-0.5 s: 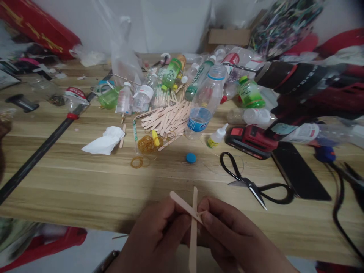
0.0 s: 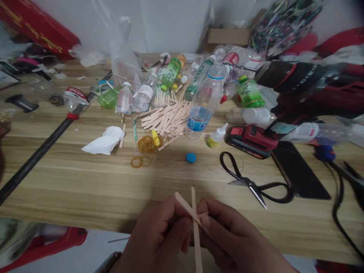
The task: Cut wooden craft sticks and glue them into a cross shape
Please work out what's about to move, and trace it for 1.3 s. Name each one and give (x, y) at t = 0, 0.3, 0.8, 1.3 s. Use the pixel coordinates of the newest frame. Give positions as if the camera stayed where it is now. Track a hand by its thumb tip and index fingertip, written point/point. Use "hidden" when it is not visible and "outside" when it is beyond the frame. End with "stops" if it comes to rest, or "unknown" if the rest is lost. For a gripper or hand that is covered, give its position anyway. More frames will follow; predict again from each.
flat wooden craft stick with a hole: (196, 231) (197, 231) (201, 230) (193, 222)
left hand: (186, 216)/(190, 234) (186, 217)/(192, 230) (194, 221)/(195, 236) (195, 212)/(188, 227)
right hand: (195, 212)/(200, 232) (195, 212)/(203, 232) (201, 215)/(205, 236) (204, 216)/(197, 200)

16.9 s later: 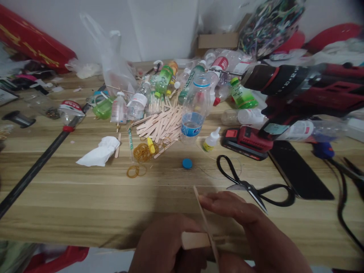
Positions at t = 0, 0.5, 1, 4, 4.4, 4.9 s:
flat wooden craft stick with a hole: hidden hidden hidden (200, 184) (208, 207) (210, 207)
craft stick mounted on a thin skewer: hidden hidden hidden (190, 183) (199, 200) (197, 203)
right hand: (210, 257)/(207, 207) (211, 261)/(206, 206) (217, 247)/(214, 208) (228, 216)/(226, 221) (204, 208)/(216, 239) (211, 206)/(218, 242)

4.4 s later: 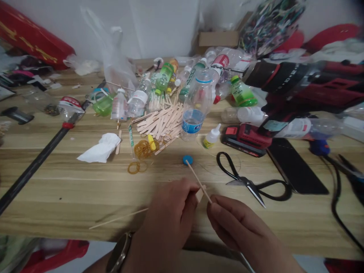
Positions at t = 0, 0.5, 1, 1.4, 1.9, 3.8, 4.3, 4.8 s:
flat wooden craft stick with a hole: (209, 199) (211, 200) (223, 188) (229, 189) (237, 189) (124, 160) (121, 155) hidden
craft stick mounted on a thin skewer: (200, 194) (197, 196) (196, 194) (197, 191) (200, 185) stops
left hand: (191, 193)/(200, 198) (191, 193)/(199, 202) (189, 194)/(194, 205) (189, 191)/(198, 196) (196, 189)/(202, 194) (110, 168)/(111, 166) (117, 163)/(121, 161) (153, 134)/(150, 135)
right hand: (206, 200)/(217, 230) (212, 198)/(219, 232) (230, 189)/(232, 226) (234, 190)/(233, 225) (243, 193)/(240, 230) unknown

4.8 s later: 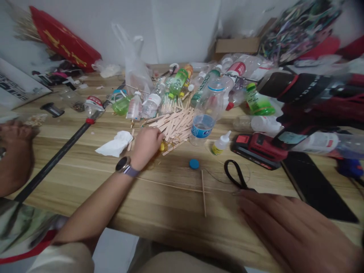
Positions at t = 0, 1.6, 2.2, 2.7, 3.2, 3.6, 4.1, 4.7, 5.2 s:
black scissors: (245, 186) hidden (264, 200) (253, 201) (250, 203) (248, 202) (244, 195) (247, 196) (243, 198)
left hand: (162, 136)/(160, 136) (201, 203)/(200, 212) (233, 228)/(232, 222) (235, 241)/(230, 230) (232, 239)/(229, 231) (235, 246)/(229, 235) (236, 244)/(231, 233) stops

